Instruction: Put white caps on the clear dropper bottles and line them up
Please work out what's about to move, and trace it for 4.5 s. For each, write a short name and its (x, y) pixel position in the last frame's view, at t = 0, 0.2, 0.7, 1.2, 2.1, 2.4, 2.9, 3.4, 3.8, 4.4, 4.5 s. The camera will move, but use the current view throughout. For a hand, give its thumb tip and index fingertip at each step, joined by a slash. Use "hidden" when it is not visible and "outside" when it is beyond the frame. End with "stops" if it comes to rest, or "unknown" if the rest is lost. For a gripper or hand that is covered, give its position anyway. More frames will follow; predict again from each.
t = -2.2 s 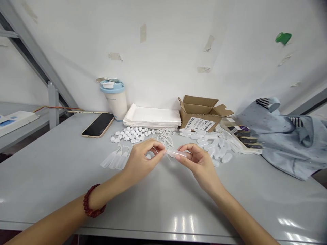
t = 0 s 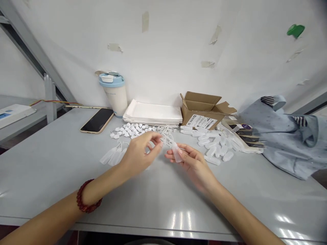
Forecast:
clear dropper bottle: (177, 153) (177, 154) (173, 156) (156, 159) (154, 162) stops
left hand: (161, 143)/(162, 138) (171, 158)/(174, 147) (169, 162)/(177, 151) (154, 166)/(159, 155) (153, 166)/(155, 161) (152, 168)/(154, 162) (151, 168)/(155, 161) (152, 167)/(155, 161) (150, 167)/(155, 160) stops
right hand: (178, 149)/(174, 146) (178, 149)/(172, 147) (170, 157)/(165, 151) (165, 167)/(160, 157) (160, 176)/(156, 159) stops

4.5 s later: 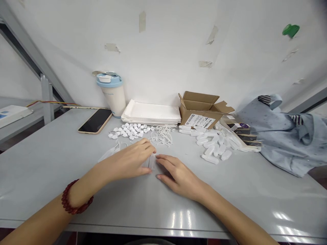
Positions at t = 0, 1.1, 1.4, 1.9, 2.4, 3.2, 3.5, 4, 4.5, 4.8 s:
clear dropper bottle: hidden hidden hidden hidden hidden (196, 155) (173, 161) stops
white cap with thin tether: hidden hidden (152, 141) (155, 143) (161, 143) (163, 149) (168, 156) (170, 155) stops
left hand: (150, 169)/(154, 158) (148, 140)/(149, 145) (150, 143)/(151, 148) (153, 145)/(155, 149) (161, 145)/(165, 145) (162, 151)/(162, 154) (168, 160)/(171, 160) (168, 158)/(173, 161) (168, 156)/(169, 156) (169, 157)/(170, 158)
right hand: (159, 176)/(154, 162) (175, 152)/(167, 146) (175, 153)/(168, 146) (176, 150)/(172, 140) (166, 174)/(161, 144) (196, 159)/(193, 156) (174, 166)/(172, 162) (170, 166)/(168, 162) (171, 164)/(170, 149) (170, 166)/(167, 153)

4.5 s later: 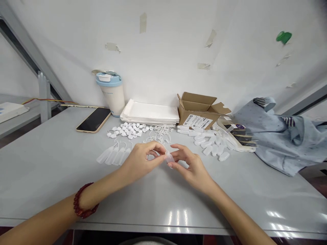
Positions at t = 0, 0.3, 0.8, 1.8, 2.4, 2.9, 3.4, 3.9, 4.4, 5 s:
clear dropper bottle: (169, 158) (169, 160) (170, 156) (165, 159) (158, 160) stops
white cap with thin tether: (166, 152) (166, 152) (168, 145) (165, 147) hidden hidden hidden (157, 150) stops
left hand: (167, 155)/(167, 155) (167, 156)/(168, 157) (166, 160)/(168, 151) (164, 166)/(169, 152) (157, 167)/(161, 155) (156, 168)/(159, 158) (155, 168)/(160, 158) (147, 140)/(153, 142) (155, 139)/(157, 144) (154, 138)/(156, 144)
right hand: (170, 163)/(168, 148) (169, 165)/(166, 152) (170, 159)/(169, 151) (167, 161)/(164, 154) (164, 167)/(160, 158) (163, 170)/(158, 161) (163, 170)/(158, 161) (164, 168)/(159, 162) stops

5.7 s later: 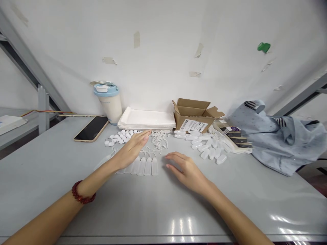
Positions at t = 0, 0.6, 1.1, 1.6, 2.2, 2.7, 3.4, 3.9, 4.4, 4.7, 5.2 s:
clear dropper bottle: hidden (197, 145) (192, 145) (174, 151) (165, 162) (164, 162) (169, 160) (169, 161) (171, 160) (171, 165) (169, 168)
white cap with thin tether: (151, 134) (150, 141) (154, 145) (160, 149) (160, 155) (160, 154) (166, 149) (167, 152) (170, 149) (173, 152) (170, 153)
left hand: (149, 136)/(152, 131) (150, 143)/(150, 143) (154, 147)/(153, 146) (159, 152)/(158, 152) (158, 154)/(158, 155) (159, 154)/(160, 153) (161, 159)/(169, 155) (162, 158)/(167, 159) (164, 163)/(170, 155) (171, 174)/(173, 159) (170, 175)/(173, 160)
right hand: (169, 165)/(163, 161) (200, 146)/(195, 143) (196, 149)/(186, 146) (176, 157)/(183, 157) (166, 171)/(174, 170) (165, 170)/(173, 169) (168, 166)/(168, 150) (165, 169)/(168, 153) (165, 165)/(170, 156) (165, 164)/(173, 159) (164, 164)/(169, 161)

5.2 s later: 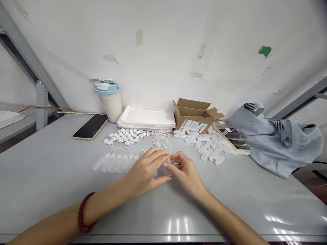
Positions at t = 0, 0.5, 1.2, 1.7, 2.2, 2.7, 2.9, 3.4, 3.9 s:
clear dropper bottle: (168, 168) (163, 166) (160, 167) stops
white cap with thin tether: (170, 153) (163, 156) (160, 156) hidden hidden hidden hidden hidden hidden
left hand: (170, 175)/(172, 160) (164, 174)/(166, 161) (162, 172)/(163, 162) (161, 173)/(162, 162) (160, 174)/(161, 161) (160, 174)/(160, 163) (160, 174)/(160, 163) (159, 174)/(161, 160) (159, 172)/(161, 158)
right hand: (164, 163)/(169, 161) (165, 163)/(161, 167) (164, 168)/(159, 165) (167, 161)/(160, 158) (168, 155)/(165, 147) (164, 162)/(159, 144) (161, 165)/(158, 145) (167, 153)/(165, 145) (178, 148)/(173, 149)

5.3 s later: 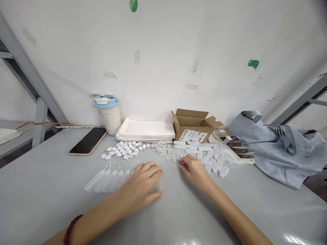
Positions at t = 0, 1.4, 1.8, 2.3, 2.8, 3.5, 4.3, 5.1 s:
clear dropper bottle: hidden hidden (201, 156) (202, 154) (170, 174) (167, 178) (163, 179) (168, 175)
white cap with thin tether: (179, 160) (163, 180) (162, 169) (161, 168) (161, 167) (162, 175) (161, 172) (166, 167)
left hand: (160, 192)/(165, 178) (159, 174)/(164, 175) (158, 174)/(160, 178) (158, 174)/(160, 178) (164, 174)/(164, 184) (164, 178)/(168, 180) (164, 180)/(163, 183) (159, 175)/(166, 175)
right hand: (183, 165)/(179, 165) (181, 170)/(180, 174) (204, 156)/(205, 156) (203, 156)/(205, 152) (173, 180)/(170, 175) (173, 184)/(164, 176) (168, 189)/(159, 175) (171, 181)/(166, 169)

